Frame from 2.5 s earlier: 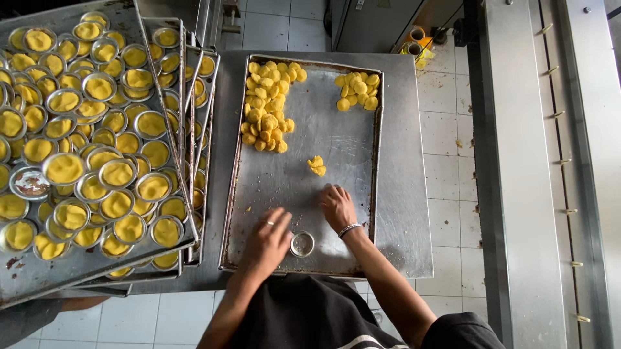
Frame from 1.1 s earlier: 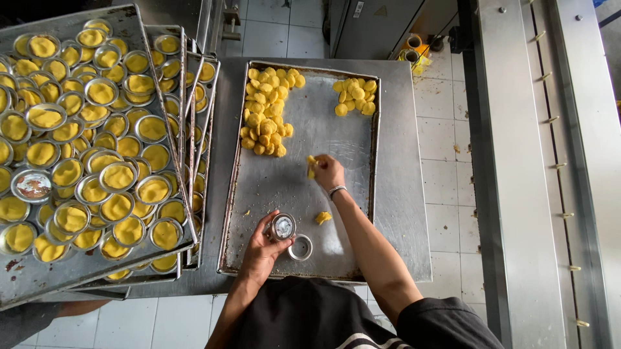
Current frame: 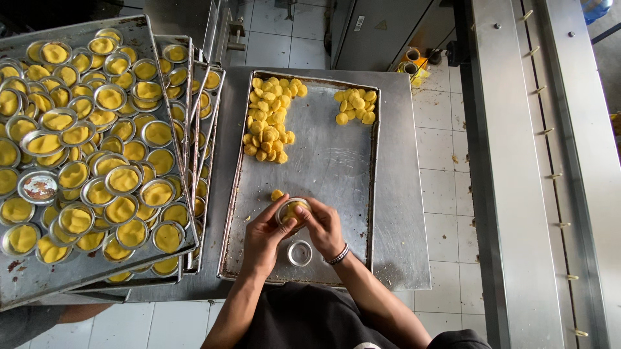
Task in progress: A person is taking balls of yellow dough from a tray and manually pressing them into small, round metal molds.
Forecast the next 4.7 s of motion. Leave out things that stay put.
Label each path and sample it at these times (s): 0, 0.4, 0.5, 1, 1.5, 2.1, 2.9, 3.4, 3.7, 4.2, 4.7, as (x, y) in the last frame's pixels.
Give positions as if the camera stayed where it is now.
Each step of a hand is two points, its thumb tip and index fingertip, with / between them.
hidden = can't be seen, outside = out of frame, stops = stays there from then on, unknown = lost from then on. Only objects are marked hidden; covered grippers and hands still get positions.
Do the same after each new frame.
small round metal mold: (292, 212) (287, 216) (283, 218) (253, 208) hidden hidden hidden hidden hidden hidden hidden
yellow dough piece: (294, 211) (287, 217) (284, 218) (253, 209) hidden hidden hidden hidden hidden hidden hidden
bunch of yellow dough pieces: (355, 106) (355, 106) (355, 106) (355, 106) (355, 106) (361, 108) (325, 198) (324, 206) (325, 209) (332, 211) (332, 211)
left hand: (294, 219)/(285, 194) (280, 214)/(279, 194) (274, 211)/(274, 197) (241, 214)/(232, 197) (272, 227)/(269, 208) (268, 239)/(251, 218) (282, 258)/(280, 241) (304, 272)/(298, 238) (304, 270)/(301, 238) (302, 266)/(297, 238) (310, 271)/(300, 243)
right hand: (293, 207)/(288, 197) (295, 208)/(289, 218) (289, 211)/(283, 221) (291, 209)/(277, 210) (339, 135)/(340, 123) (335, 110)/(346, 100) (334, 178)/(331, 170) (341, 203)/(338, 188) (346, 210)/(350, 206) (315, 247)/(317, 238) (302, 254)/(302, 243)

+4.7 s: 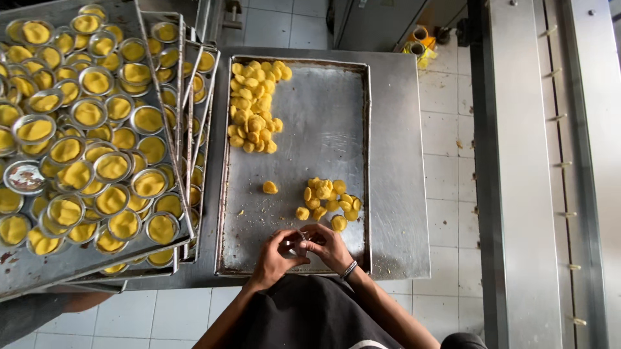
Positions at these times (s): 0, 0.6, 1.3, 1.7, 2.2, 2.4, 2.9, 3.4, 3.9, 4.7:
small round metal mold: (294, 245) (287, 245) (258, 229) (266, 208) (264, 222) (145, 188) (113, 164) stops
small round metal mold: hidden hidden (274, 237) (274, 237) (274, 237) (274, 237) (277, 239) (280, 213) (113, 190) (131, 181)
yellow dough piece: (270, 187) (270, 187) (265, 187) (260, 207) (263, 222) (145, 188) (113, 164) stops
yellow dough piece: (303, 213) (303, 213) (303, 213) (303, 213) (303, 213) (303, 213) (287, 219) (278, 214) (112, 190) (131, 181)
left hand: (309, 262)/(298, 233) (303, 261)/(291, 235) (253, 233)/(247, 225) (261, 207)/(257, 197) (247, 221)/(245, 210) (178, 212)/(133, 199) (270, 238)/(268, 243) (273, 225)/(266, 206) (138, 208)/(88, 208) (302, 255)/(294, 223)
right hand: (300, 246)/(300, 234) (292, 245)/(292, 236) (264, 190)/(266, 183) (269, 208)/(265, 203) (280, 206)/(277, 220) (303, 193)/(307, 189) (285, 220)/(290, 210) (273, 217)/(281, 210) (334, 180)/(329, 178) (316, 224)/(320, 212)

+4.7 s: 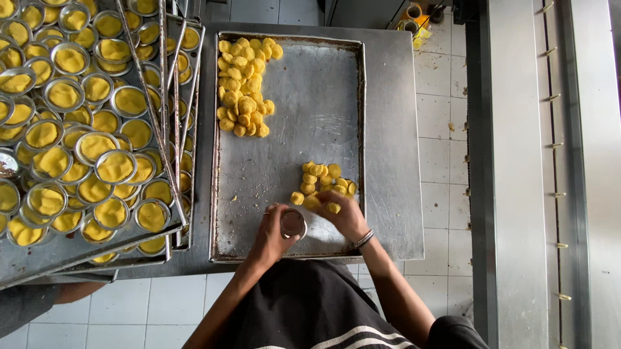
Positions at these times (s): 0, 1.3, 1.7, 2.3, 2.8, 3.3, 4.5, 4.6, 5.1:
small round metal mold: (292, 224) (115, 167) (115, 167) (115, 167) (115, 167) (115, 167) hidden hidden hidden
small round metal mold: hidden (293, 228) (296, 226) (295, 228) (296, 213) (289, 209) (114, 163) stops
small round metal mold: hidden hidden hidden hidden hidden (294, 229) (293, 228) (293, 227) (283, 214)
yellow dough piece: (312, 204) (115, 167) (115, 167) (115, 167) (115, 167) (115, 167) hidden hidden hidden
yellow dough piece: hidden (330, 210) (337, 214) (318, 215) (298, 214) (289, 210) (114, 163) stops
left hand: (298, 238)/(289, 207) (282, 227)/(280, 200) (297, 240)/(296, 206) (298, 243)/(294, 215) (301, 228)/(291, 201) (285, 207)/(282, 198) (263, 223)/(257, 207) (265, 224)/(262, 211) (275, 217)/(280, 214)
right hand: (311, 207)/(315, 196) (332, 214)/(331, 199) (338, 210)/(337, 208) (319, 215)/(317, 208) (298, 220)/(297, 208) (328, 191)/(316, 189) (286, 245)/(292, 214) (285, 244)/(292, 213) (294, 222)/(297, 196)

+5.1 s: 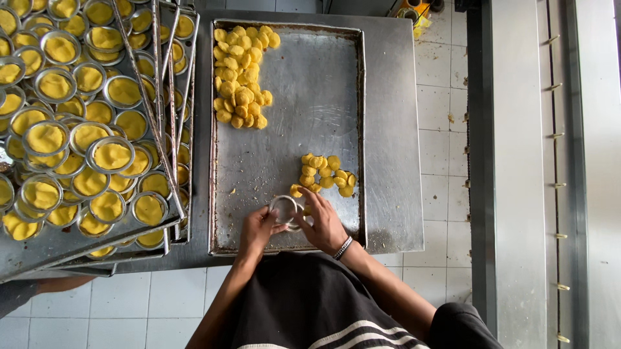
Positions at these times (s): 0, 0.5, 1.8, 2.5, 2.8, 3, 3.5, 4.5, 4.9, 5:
yellow dough piece: hidden (4, 144) (4, 144) (4, 144) (4, 144) (4, 144) (26, 135) (4, 145) outside outside
small round metal mold: hidden hidden hidden (58, 150) (54, 152) (64, 149) (89, 140) stops
left hand: (275, 212)/(280, 208) (275, 205)/(279, 194) (118, 112)/(40, 74) (88, 177)/(71, 153) (113, 180)/(104, 167) (88, 166)/(83, 161) (44, 134)/(9, 135) unknown
right hand: (295, 216)/(298, 190) (286, 214)/(273, 194) (302, 199)/(298, 202) (313, 214)/(313, 215) (313, 216)/(313, 215) (309, 220)/(309, 219) (304, 218)/(305, 216) (314, 221)/(316, 216) (300, 198)/(292, 188) (295, 196)/(290, 186)

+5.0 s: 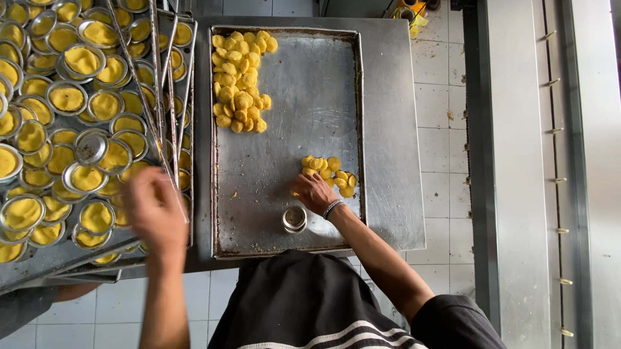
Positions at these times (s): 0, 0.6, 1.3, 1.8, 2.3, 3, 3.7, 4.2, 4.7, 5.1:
small round metal mold: (294, 217) (289, 193) (284, 196) (12, 209) stops
small round metal mold: hidden (292, 221) (292, 221) (292, 221) (294, 221) (274, 197) (224, 227) stops
small round metal mold: hidden hidden hidden hidden hidden (290, 220) (290, 220) (292, 217) (274, 201) (279, 202)
yellow dough piece: (296, 191) (292, 195) (283, 197) (13, 210) stops
yellow dough piece: hidden hidden hidden hidden (329, 161) (273, 198) (223, 227) stops
left hand: (168, 181)/(168, 183) (282, 197)/(279, 191) (281, 203)/(273, 181) (103, 208)/(42, 216) (296, 231)/(300, 208) (291, 215)/(268, 182) (236, 230)/(224, 216) (296, 229)/(296, 205) (287, 215)/(267, 185) (279, 206)/(270, 187)
right hand: (296, 197)/(290, 187) (291, 205)/(293, 196) (281, 192)/(285, 200) (331, 169)/(328, 161) (325, 162)/(332, 162) (285, 212)/(279, 197) (321, 181)/(318, 177) (301, 176)/(313, 169) (284, 204)/(292, 189) (276, 203)/(284, 202)

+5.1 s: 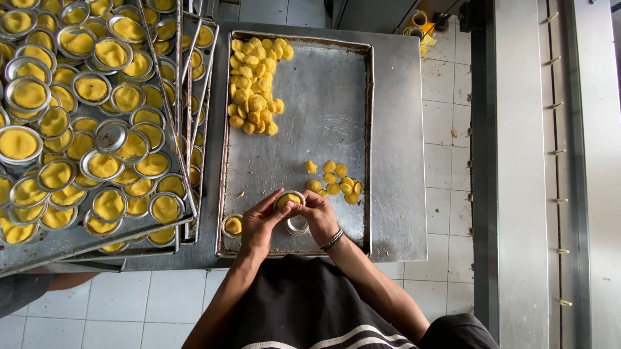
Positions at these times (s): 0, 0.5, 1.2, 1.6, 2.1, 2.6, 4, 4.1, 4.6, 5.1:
small round metal mold: (290, 203) (259, 233) stops
small round metal mold: (298, 224) (300, 222) (297, 220) (260, 197) (282, 190) (287, 195) (283, 236) stops
small round metal mold: hidden hidden hidden (291, 222) (291, 222) (291, 222) (273, 199) (278, 200) (286, 196) (291, 191)
yellow dough piece: (288, 202) (261, 234) stops
yellow dough piece: (310, 167) (310, 167) (310, 167) (310, 165) (299, 178) (285, 194) (283, 236) stops
yellow dough piece: hidden hidden hidden hidden hidden (316, 184) (313, 182) (312, 186) (285, 195) (291, 191)
left hand: (289, 208)/(281, 189) (271, 240)/(271, 219) (288, 218)/(288, 211) (253, 197)/(250, 192) (274, 190)/(275, 180) (284, 199)/(281, 188) (266, 201)/(265, 195) (268, 199)/(268, 192) (284, 198)/(282, 185) (249, 202)/(240, 190)
right hand: (286, 204)/(293, 204) (298, 244)/(295, 213) (294, 236)/(293, 205) (308, 173)/(316, 161) (284, 197)/(285, 192) (287, 194)/(291, 206) (310, 190)/(315, 178) (309, 191)/(314, 177) (284, 206)/(292, 183) (291, 191)/(291, 195)

